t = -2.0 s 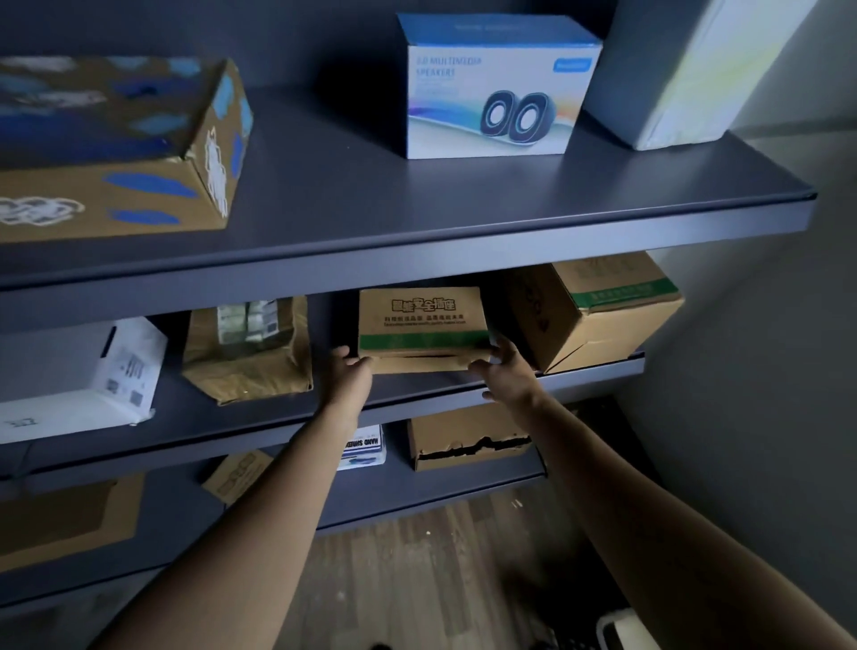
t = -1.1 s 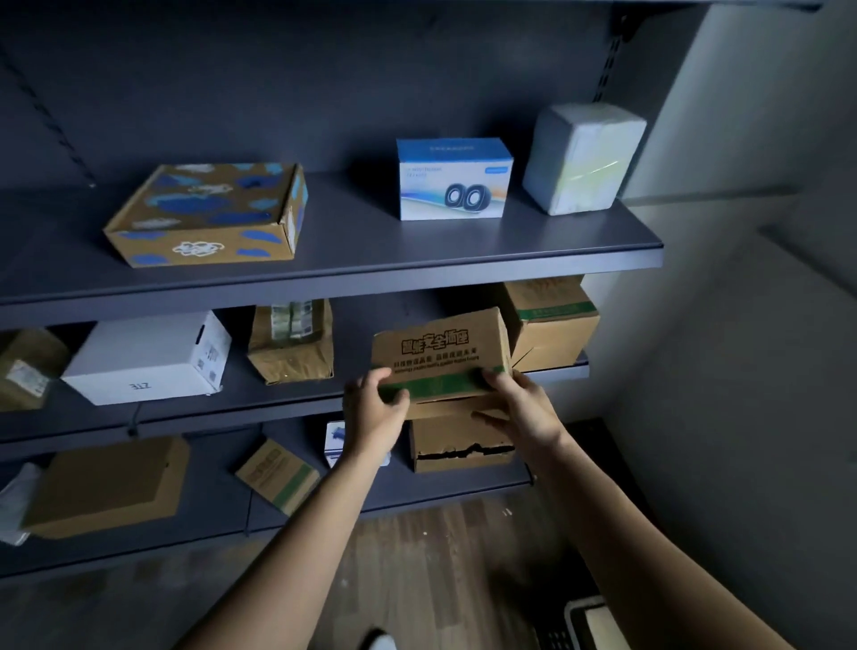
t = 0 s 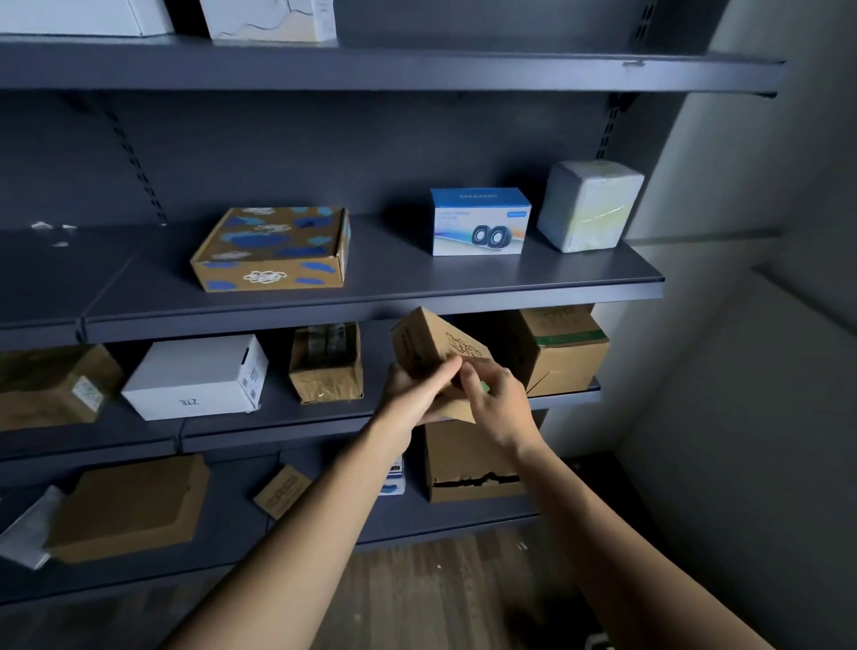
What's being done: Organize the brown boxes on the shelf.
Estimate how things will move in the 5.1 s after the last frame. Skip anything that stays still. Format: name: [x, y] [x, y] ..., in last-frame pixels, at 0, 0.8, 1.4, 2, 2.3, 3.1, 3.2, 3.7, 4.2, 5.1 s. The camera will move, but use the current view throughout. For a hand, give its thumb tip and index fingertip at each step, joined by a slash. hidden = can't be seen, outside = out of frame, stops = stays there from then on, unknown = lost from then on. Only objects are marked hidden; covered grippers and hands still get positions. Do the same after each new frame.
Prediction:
flat brown box with green stripe: [439, 351] [449, 363] [437, 357] [450, 377] [448, 364] [455, 367] [456, 366] [452, 385] [430, 383] [448, 375]
left hand: [457, 359]/[453, 360] [392, 373]/[399, 374] [445, 343]/[447, 368] [401, 354]/[412, 372] [391, 362]/[404, 375] [394, 393]/[378, 334] [393, 392]/[381, 337] [386, 398]/[383, 345] [374, 388]/[372, 395] [413, 392]/[419, 378]
right hand: [464, 367]/[449, 360] [500, 364]/[490, 372] [438, 406]/[456, 350] [514, 369]/[520, 362] [538, 344]/[515, 365] [514, 390]/[519, 352] [509, 386]/[520, 353] [492, 401]/[509, 360] [487, 386]/[488, 390] [494, 388]/[489, 381]

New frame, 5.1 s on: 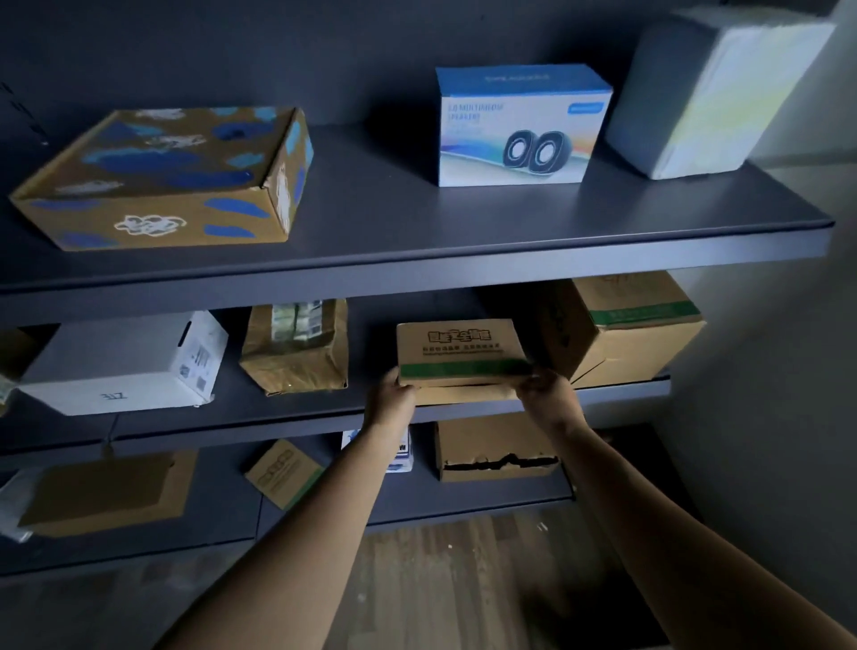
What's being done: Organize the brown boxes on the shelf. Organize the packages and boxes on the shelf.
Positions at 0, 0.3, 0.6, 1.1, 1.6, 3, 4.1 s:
flat brown box with green stripe: [462, 359] [465, 337] stops
taped brown parcel with shipping label: [297, 344] [297, 344] [297, 344] [295, 346] [292, 385] [211, 485] [186, 465]
left hand: [410, 390]/[421, 368] [418, 390]/[425, 353] [362, 393]/[363, 376] [244, 366]/[250, 352] [244, 418]/[232, 406] [118, 560]/[61, 486] [107, 502]/[112, 507]
right hand: [526, 385]/[518, 372] [498, 390]/[509, 350] [427, 386]/[432, 359] [323, 373]/[343, 342] [282, 400]/[320, 405] [199, 571]/[255, 526] [179, 510]/[146, 496]

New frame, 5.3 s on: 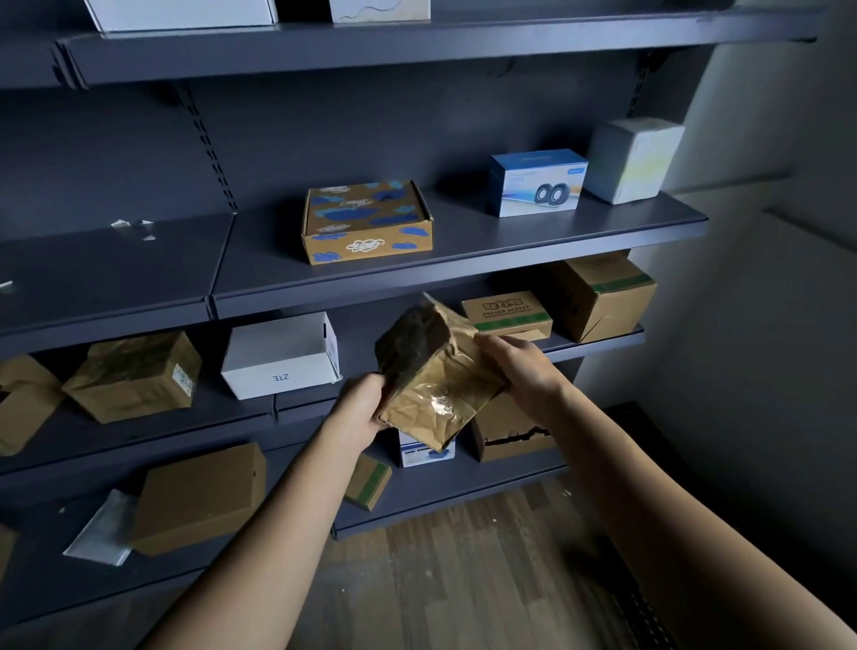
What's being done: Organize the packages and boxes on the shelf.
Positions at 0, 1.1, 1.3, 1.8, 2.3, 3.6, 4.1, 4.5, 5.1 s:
taped brown parcel with shipping label: [437, 371] [433, 365] [434, 368] [439, 374] [428, 352] [413, 336] [405, 325] stops
left hand: [393, 389]/[402, 389] [393, 378]/[399, 381] [391, 378]/[406, 371] [420, 384]/[403, 363] [396, 401]/[380, 362] [390, 355]/[386, 351] [383, 349]/[373, 337] [269, 362]/[269, 348] [215, 367]/[216, 370]
right hand: [473, 334]/[464, 346] [500, 341]/[494, 326] [488, 337]/[479, 355] [482, 386]/[475, 353] [456, 383]/[465, 359] [435, 341]/[434, 351] [400, 356]/[404, 346] [336, 362]/[345, 350] [307, 355]/[316, 357]

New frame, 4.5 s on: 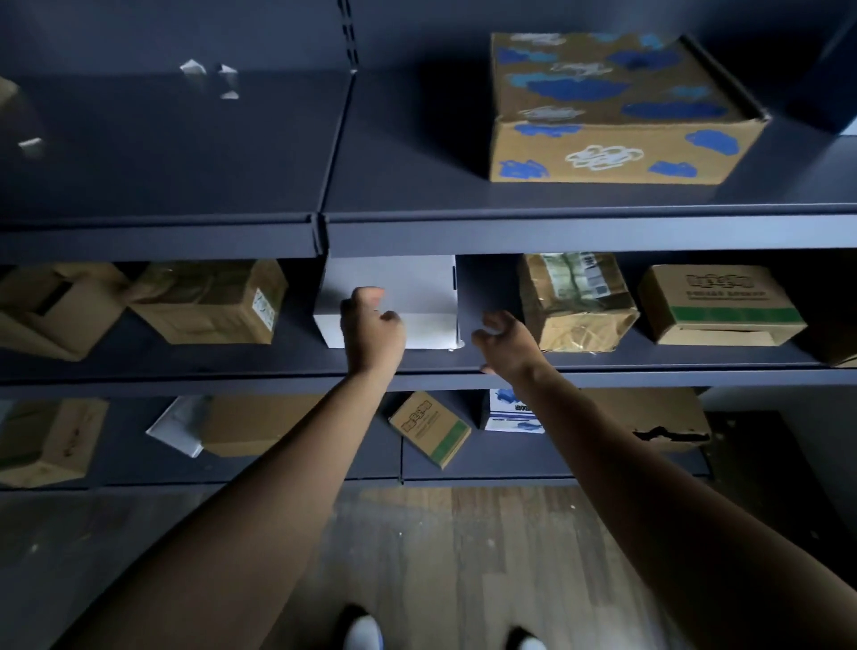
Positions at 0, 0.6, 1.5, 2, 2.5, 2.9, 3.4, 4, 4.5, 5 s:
white ZTE box: [395, 300] [375, 317] [420, 419] [444, 434] [374, 434] [377, 407] [426, 355] [403, 376] [414, 363] [394, 389]
left hand: [381, 319]/[381, 296] [308, 310]/[308, 315] [297, 381]/[271, 382] [386, 447]/[389, 491] [250, 392]/[254, 452] [196, 311]/[257, 373] [281, 346]/[328, 386] [255, 353]/[286, 396] [254, 365]/[280, 371] [202, 331]/[256, 375]
right hand: [472, 334]/[481, 315] [434, 318]/[443, 320] [529, 409]/[517, 448] [557, 422]/[514, 435] [521, 416]/[553, 387] [476, 393]/[523, 399] [485, 376]/[560, 397] [551, 415]/[574, 363] [564, 437]/[564, 394] [534, 449]/[506, 502]

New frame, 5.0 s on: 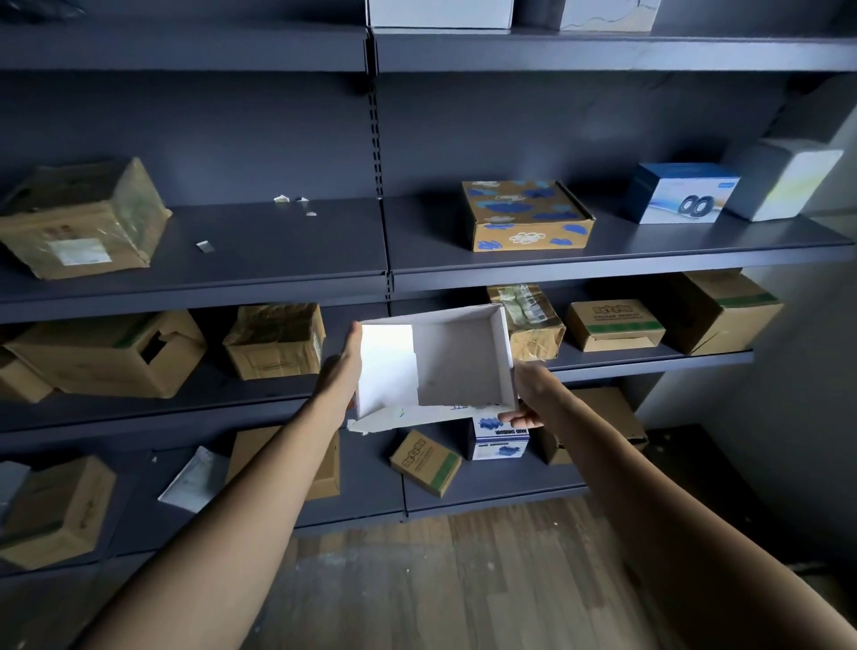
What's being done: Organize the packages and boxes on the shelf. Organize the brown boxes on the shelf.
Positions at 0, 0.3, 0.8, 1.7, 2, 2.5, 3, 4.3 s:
white ZTE box: [433, 366] [424, 371] [407, 367] [430, 338] [428, 332] stops
worn taped brown cardboard box: [276, 340] [276, 340] [276, 340] [276, 340] [276, 340] [276, 340] [270, 346] [239, 382]
left hand: [351, 322]/[360, 356] [344, 345]/[354, 357] [344, 356]/[342, 358] [394, 357]/[401, 344] [398, 347]/[379, 331] [299, 361]/[295, 352] [234, 350]/[235, 343] [245, 401]/[247, 366]
right hand: [516, 371]/[506, 392] [495, 363]/[487, 385] [448, 359]/[450, 364] [475, 349]/[463, 336] [455, 351]/[454, 330] [355, 358]/[359, 340] [289, 354]/[302, 346] [264, 377]/[305, 365]

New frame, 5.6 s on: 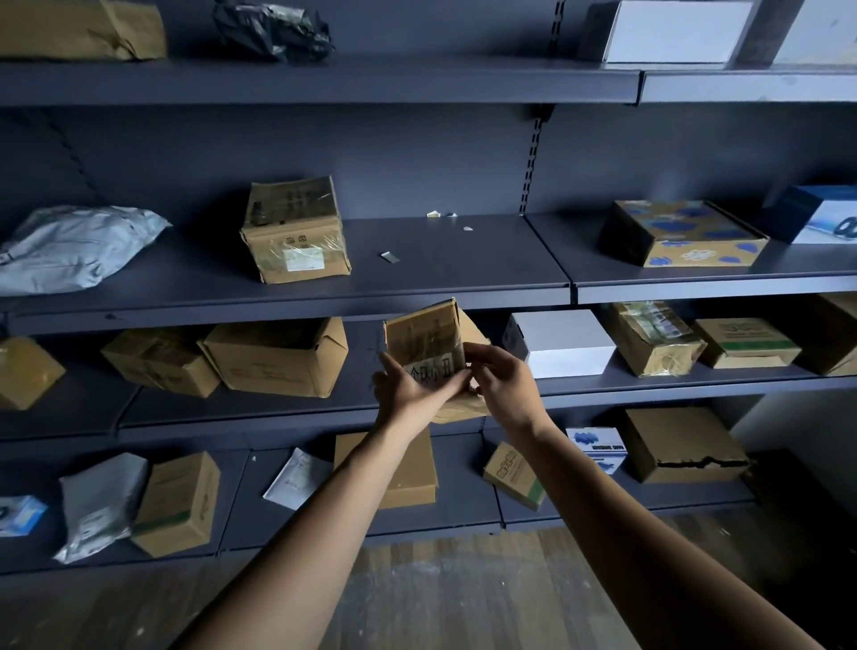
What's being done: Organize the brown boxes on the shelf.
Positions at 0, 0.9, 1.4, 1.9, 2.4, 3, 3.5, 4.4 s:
worn taped brown cardboard box: [435, 359] [447, 372] [462, 365] [452, 369] [454, 363] [466, 391] [475, 386] [487, 394]
left hand: [466, 371]/[378, 349] [419, 358]/[415, 375] [409, 364]/[411, 372] [379, 367]/[395, 383] [388, 389]/[400, 378] [388, 356]/[392, 368] [407, 402]/[400, 359] [449, 428]/[431, 384]
right hand: [477, 365]/[461, 353] [521, 379]/[513, 369] [515, 360]/[515, 352] [514, 364]/[509, 346] [531, 353]/[514, 375] [542, 334]/[509, 362] [519, 385]/[527, 373] [545, 365]/[538, 376]

